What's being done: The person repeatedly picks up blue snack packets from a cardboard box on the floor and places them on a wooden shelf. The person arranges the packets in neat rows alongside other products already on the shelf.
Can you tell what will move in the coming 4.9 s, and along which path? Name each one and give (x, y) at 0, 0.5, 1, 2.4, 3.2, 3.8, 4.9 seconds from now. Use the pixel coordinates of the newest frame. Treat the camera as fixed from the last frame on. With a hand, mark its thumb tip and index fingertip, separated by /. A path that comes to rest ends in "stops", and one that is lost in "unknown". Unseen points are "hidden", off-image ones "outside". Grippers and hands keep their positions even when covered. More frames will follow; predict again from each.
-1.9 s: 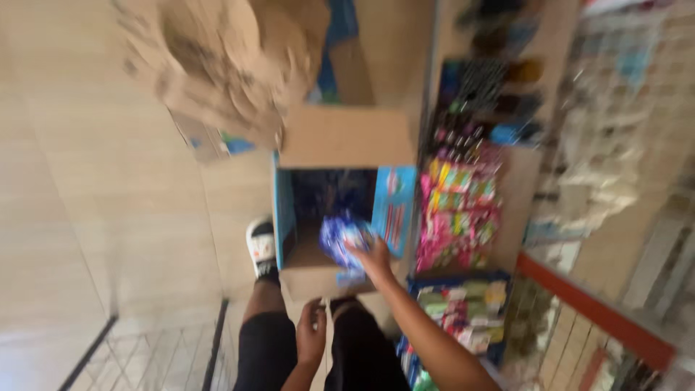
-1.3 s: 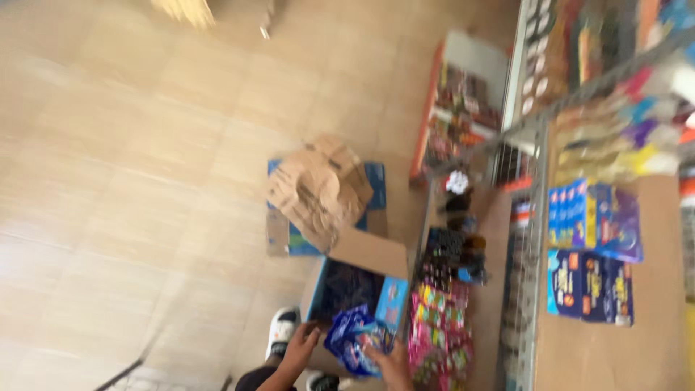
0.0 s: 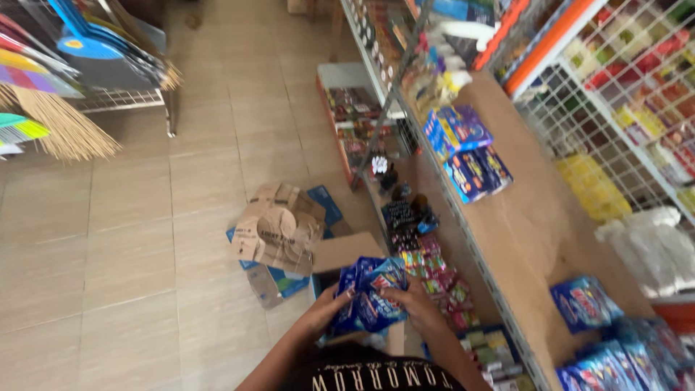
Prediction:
bunch of blue Wings packets: (367, 295) (343, 291) (330, 290) (365, 291) (426, 289) (427, 297) (433, 288)
blue Wings packet: (383, 291) (354, 286) (342, 282) (422, 291) (560, 293) (565, 299) hidden
blue Wings packet: hidden hidden hidden (382, 281) (451, 286) (485, 292) (558, 301)
left hand: (353, 292)/(359, 284) (334, 303)/(333, 282) (322, 292)/(323, 281) (361, 294)/(362, 285) (422, 296)/(420, 286) (422, 286)/(424, 285) (425, 291)/(427, 284)
right hand: (382, 294)/(381, 277) (353, 288)/(356, 271) (350, 286)/(366, 256) (440, 306)/(451, 296) (530, 304)/(536, 295) (489, 303)/(499, 294) (449, 312)/(456, 294)

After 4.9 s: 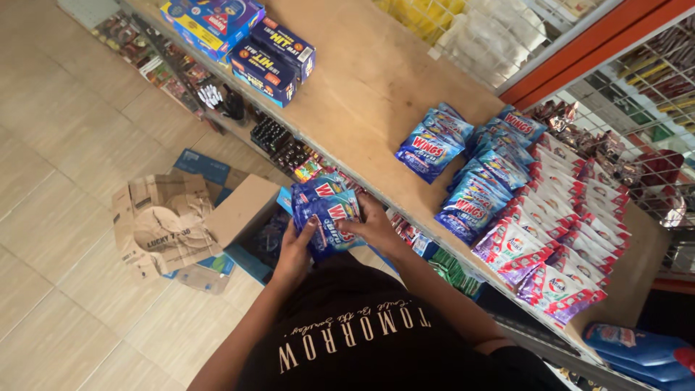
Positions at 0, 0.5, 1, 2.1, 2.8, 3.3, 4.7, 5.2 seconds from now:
bunch of blue Wings packets: (318, 212) (322, 214) (299, 213) (293, 216) (324, 212) (421, 159) hidden hidden
blue Wings packet: (338, 220) (379, 200) (424, 155) (415, 154) (420, 159) hidden hidden hidden
left hand: (311, 221)/(312, 210) (311, 222)/(316, 213) (289, 222)/(293, 213) (283, 225)/(287, 216) (308, 227)/(312, 215) (302, 229)/(308, 220) (283, 287)/(273, 283) (294, 267)/(275, 260)
right hand: (341, 225)/(340, 203) (402, 188)/(399, 180) (444, 146)/(445, 140) (401, 160)/(396, 143) (336, 209)/(336, 199) (432, 153)/(438, 131) (291, 276)/(282, 254) (271, 227)/(278, 214)

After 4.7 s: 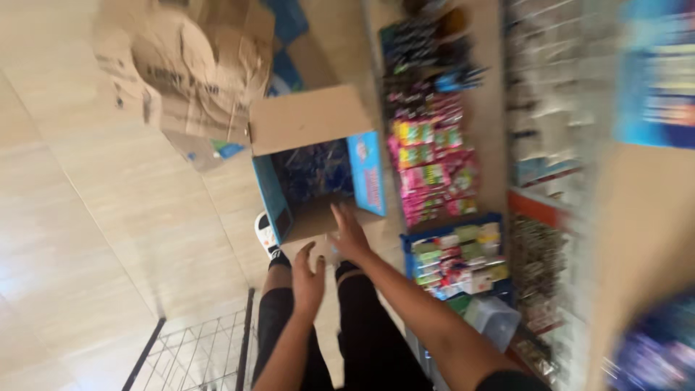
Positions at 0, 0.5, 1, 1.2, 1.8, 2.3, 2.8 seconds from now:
bunch of blue Wings packets: hidden hidden hidden hidden (319, 192) (339, 304) (342, 354)
left hand: (321, 257)/(311, 242) (334, 225)/(320, 201) (342, 224)/(330, 204) (342, 223)/(331, 203) (324, 243)/(311, 227) (301, 307)/(300, 269) (326, 361)/(341, 324)
right hand: (327, 235)/(334, 203) (321, 139)/(336, 128) (308, 137)/(324, 127) (296, 140)/(314, 128) (324, 199)/(334, 184) (346, 320)/(362, 284) (358, 390)/(391, 336)

